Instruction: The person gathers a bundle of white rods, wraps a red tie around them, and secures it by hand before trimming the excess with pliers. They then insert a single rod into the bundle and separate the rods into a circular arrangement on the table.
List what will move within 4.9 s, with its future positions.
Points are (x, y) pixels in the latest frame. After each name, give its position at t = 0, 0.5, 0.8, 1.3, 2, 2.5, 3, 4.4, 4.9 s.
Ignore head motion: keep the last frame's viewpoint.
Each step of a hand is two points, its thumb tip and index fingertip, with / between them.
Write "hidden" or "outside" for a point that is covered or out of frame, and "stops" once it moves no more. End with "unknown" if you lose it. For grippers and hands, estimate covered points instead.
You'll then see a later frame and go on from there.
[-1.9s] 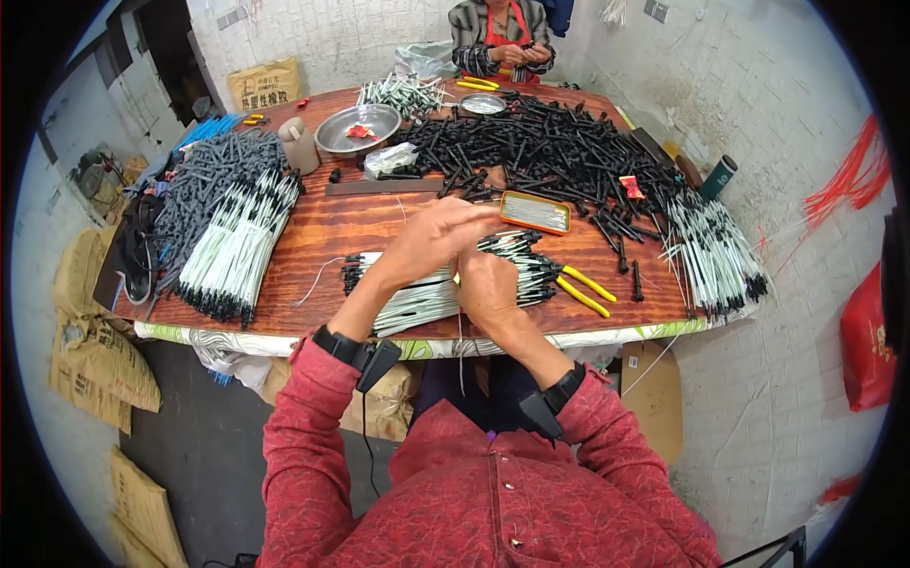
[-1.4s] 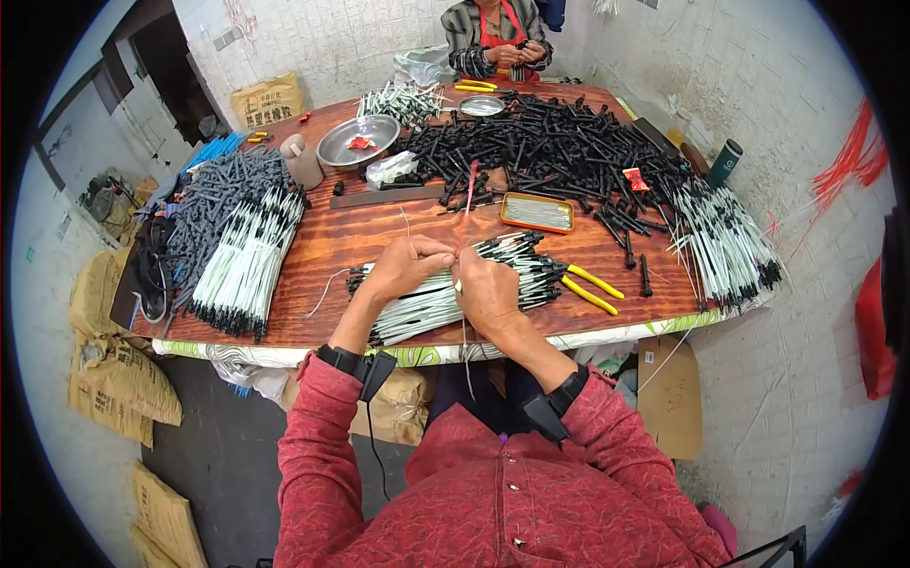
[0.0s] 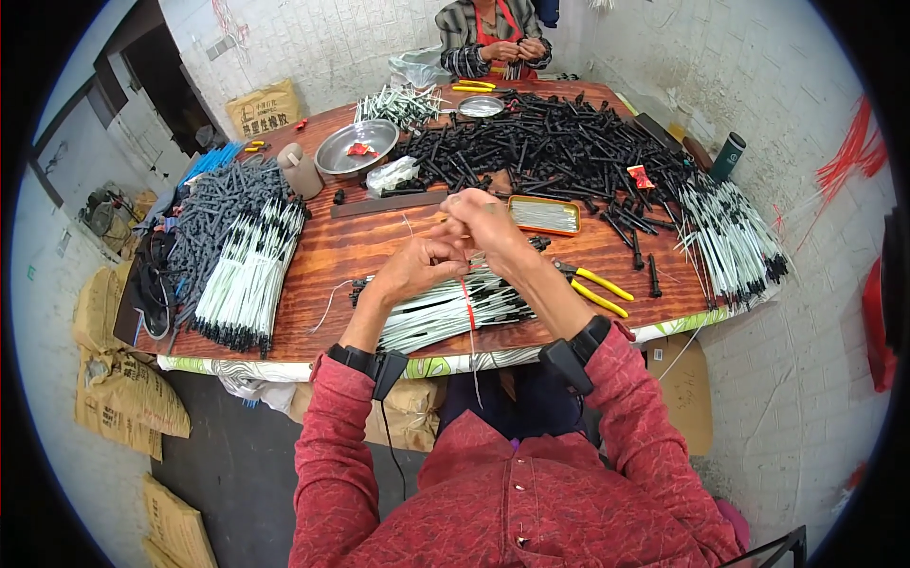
left hand: (467, 265)/(463, 269) (464, 266)/(460, 272) (461, 268)/(454, 273) (456, 272)/(454, 271) (454, 272)/(452, 271) (455, 271)/(451, 257) (455, 266)/(455, 249) (450, 285)/(459, 261) (448, 284)/(458, 263)
right hand: (451, 194)/(448, 209) (472, 261)/(484, 253) (477, 268)/(481, 262) (467, 281)/(466, 277) (460, 278)/(472, 272) (457, 277)/(464, 267) (463, 276)/(470, 272) stops

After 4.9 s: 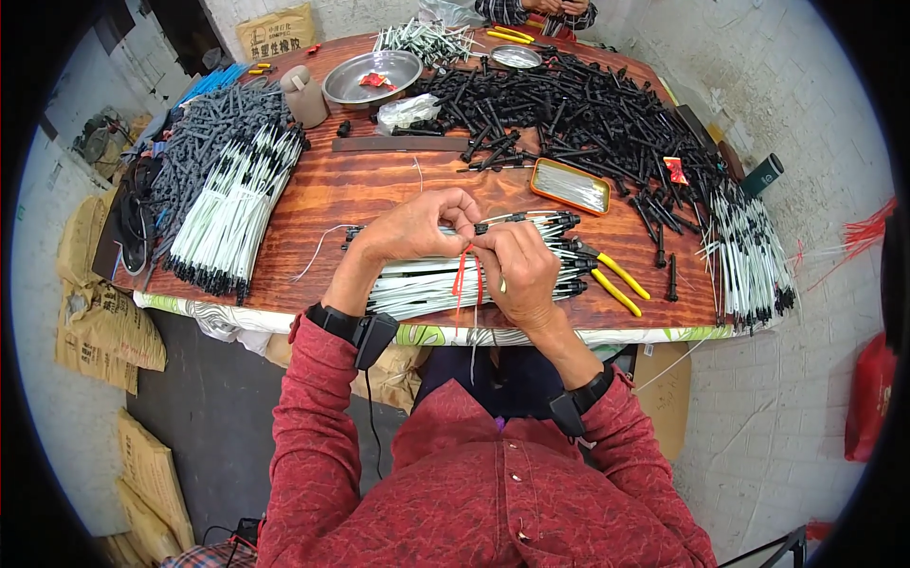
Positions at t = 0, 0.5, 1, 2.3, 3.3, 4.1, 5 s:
large bundle of white rods with black tips: (466, 268) (466, 268) (466, 268) (473, 258) (416, 190) (448, 195) (472, 244)
thin white plastic strip: (473, 346) (473, 346) (473, 346) (473, 346) (429, 322) hidden hidden
left hand: (459, 249)/(474, 226) (463, 245)/(471, 228) (466, 240)/(463, 227) (480, 292)/(498, 216) (444, 270)/(395, 179) (468, 265)/(452, 189) (480, 280)/(467, 204)
right hand: (480, 246)/(486, 240) (481, 247)/(485, 242) (482, 247)/(476, 236) (534, 319)/(532, 313) (523, 319)/(556, 176) (440, 251)/(522, 83) (188, 140)/(211, 91)

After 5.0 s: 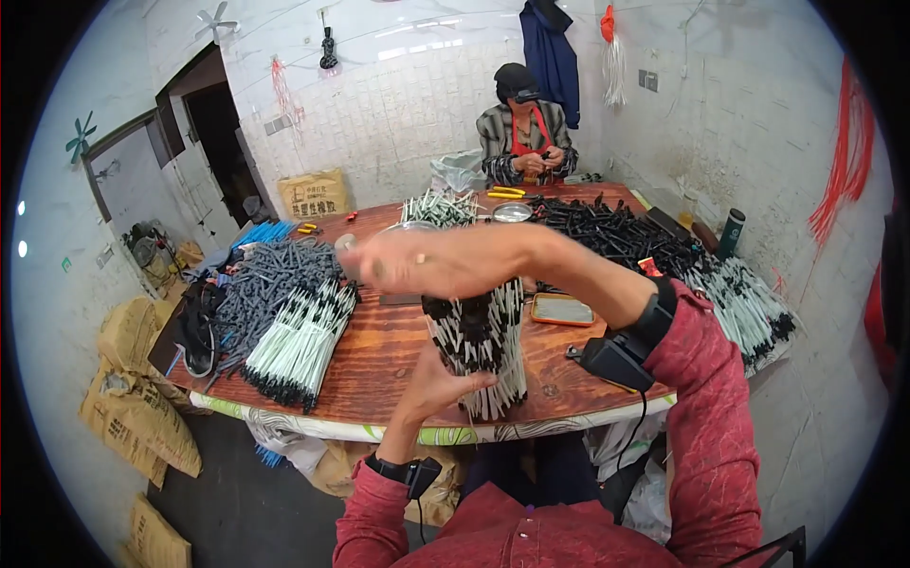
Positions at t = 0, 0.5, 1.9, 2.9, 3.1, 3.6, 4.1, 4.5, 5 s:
large bundle of white rods with black tips: (476, 338) (480, 337) (348, 357) (358, 366) stops
red tie: hidden hidden (352, 336) (358, 355) stops
thin white plastic strip: hidden hidden (403, 379) (388, 420) (373, 400) (251, 395) (328, 397) (394, 394) (380, 422)
yellow-handled pliers: (579, 355) (579, 355) (579, 355) (579, 355) (579, 355) (600, 365) (566, 364) (426, 380) (394, 386)
left hand: (494, 378)/(480, 329) (504, 387)/(470, 332) (333, 350)/(330, 335) (374, 376)/(377, 359) (344, 362)/(349, 359) (323, 353)/(339, 364) (320, 356)/(339, 369) (364, 376)/(367, 385) (356, 378)/(366, 383)
right hand: (363, 276)/(338, 254) (411, 260)/(394, 257) (433, 390)/(430, 379) (421, 446)/(423, 443) (498, 434)/(494, 427) (630, 390)/(632, 375) (585, 376)/(586, 383) (446, 398)/(447, 407) (433, 411)/(410, 414)

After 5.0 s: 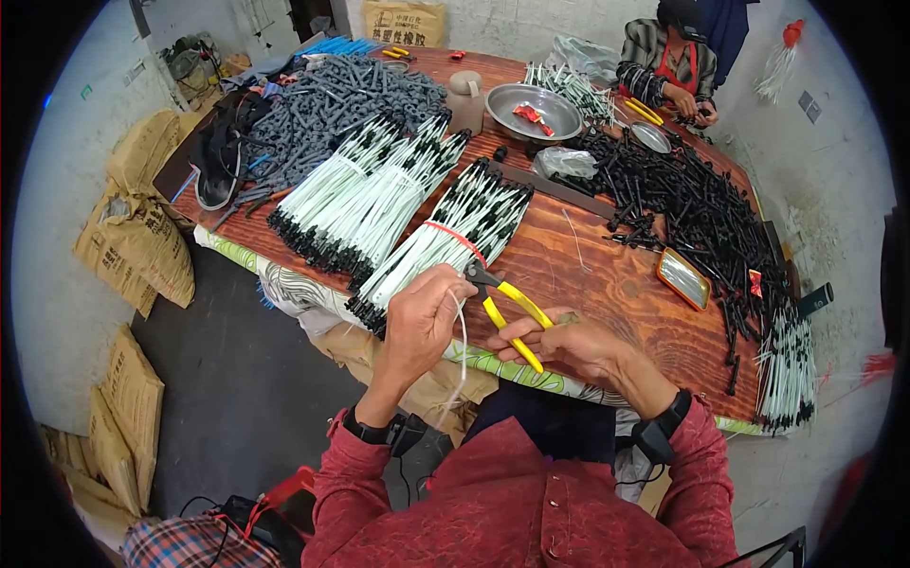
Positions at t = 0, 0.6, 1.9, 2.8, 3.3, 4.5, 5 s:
thin white plastic strip: (464, 345) (484, 346) (472, 351) (477, 349) (480, 350) (473, 353) (475, 356)
left hand: (459, 283)/(464, 290) (462, 291)/(465, 292) (454, 295)/(457, 295) (452, 293)/(454, 299) (452, 293)/(452, 302) (446, 294)/(451, 302) (452, 301)/(453, 308)
right hand: (534, 349)/(500, 341) (531, 359)/(491, 338) (519, 361)/(477, 333) (517, 311)/(495, 325) (515, 308)/(502, 334) (514, 349)/(482, 327) (517, 347)/(483, 314)

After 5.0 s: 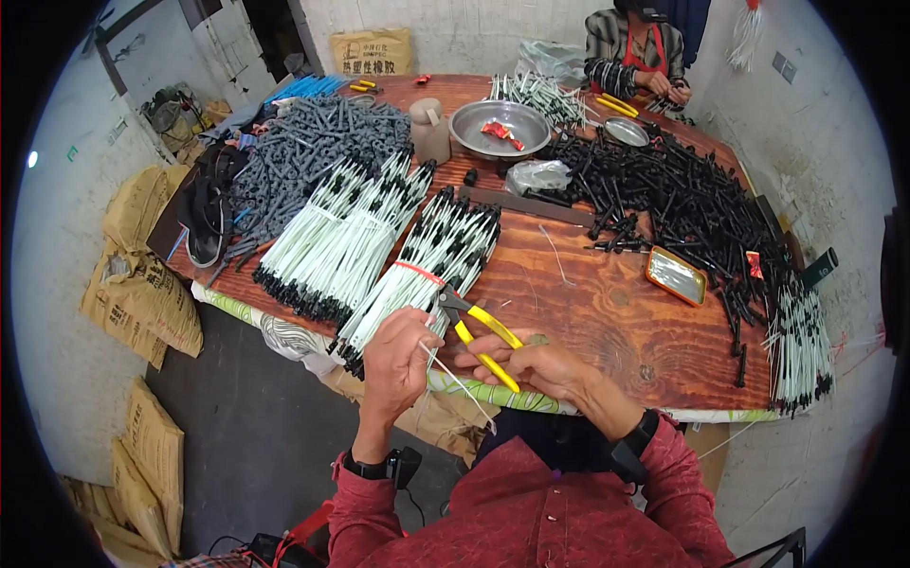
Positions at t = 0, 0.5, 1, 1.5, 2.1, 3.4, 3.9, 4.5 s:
large bundle of white rods with black tips: (422, 280) (422, 280) (422, 280) (422, 280) (410, 271) (413, 257) stops
red tie: (421, 271) (421, 271) (421, 271) (421, 271) (422, 267) (414, 237) stops
thin white plastic strip: (461, 386) (466, 373) (479, 378) (385, 452) hidden hidden hidden hidden
yellow-handled pliers: (476, 331) (478, 325) (532, 323) (564, 324) (558, 327) (568, 328) stops
small handful of white rods with black tips: hidden hidden hidden hidden hidden hidden (792, 366) (821, 324)
left hand: (431, 335)/(434, 341) (438, 333)/(436, 339) (448, 343)/(448, 350) (393, 444)/(391, 423) (425, 298)/(418, 243) (540, 404)/(541, 383) (525, 407)/(524, 392) (553, 456)/(551, 426)
right hand: (505, 371)/(469, 341) (493, 333)/(474, 340) (534, 348)/(543, 333) (576, 349)/(583, 332) (570, 351)/(577, 335) (700, 412)/(702, 408) (779, 376)/(788, 374) (816, 380)/(822, 376)

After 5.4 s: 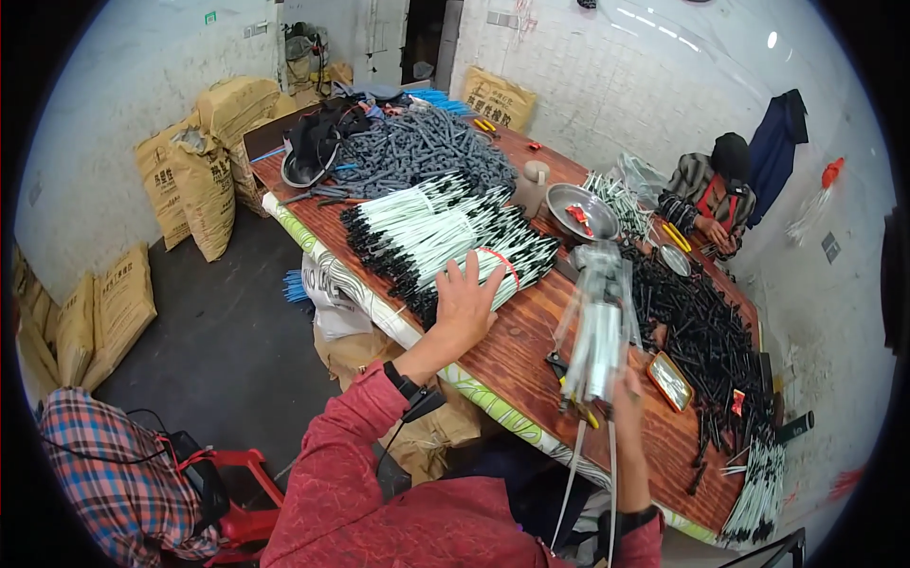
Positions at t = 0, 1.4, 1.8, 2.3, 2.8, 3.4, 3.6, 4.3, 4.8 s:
large bundle of white rods with black tips: (486, 273) (442, 243) (632, 332) (633, 426) (587, 400) (417, 169) (426, 194) (419, 197) (419, 197)
red tie: (500, 261) (449, 233) (577, 357) (598, 453) (587, 403) (423, 161) (431, 188) (439, 189) (439, 189)
small handful of white rods with black tips: (599, 324) (497, 298) (500, 302) (503, 306) (503, 306) (503, 306) (503, 306) (503, 306) (504, 319)
left hand: (490, 314)/(502, 267) (396, 281)/(401, 211) (454, 377)/(457, 313) (535, 471)/(548, 401) (537, 479)/(538, 389) (387, 212)/(403, 147) (391, 221)/(421, 169) (427, 413)/(428, 423) (407, 350)/(418, 358)
right hand: (612, 372)/(605, 364) (531, 353)/(537, 334) (608, 542)/(661, 439) (603, 534)/(639, 479) (594, 487)/(580, 411) (577, 432)/(572, 421) (575, 431)/(568, 423) (539, 307)/(559, 292) (512, 334)/(517, 327)

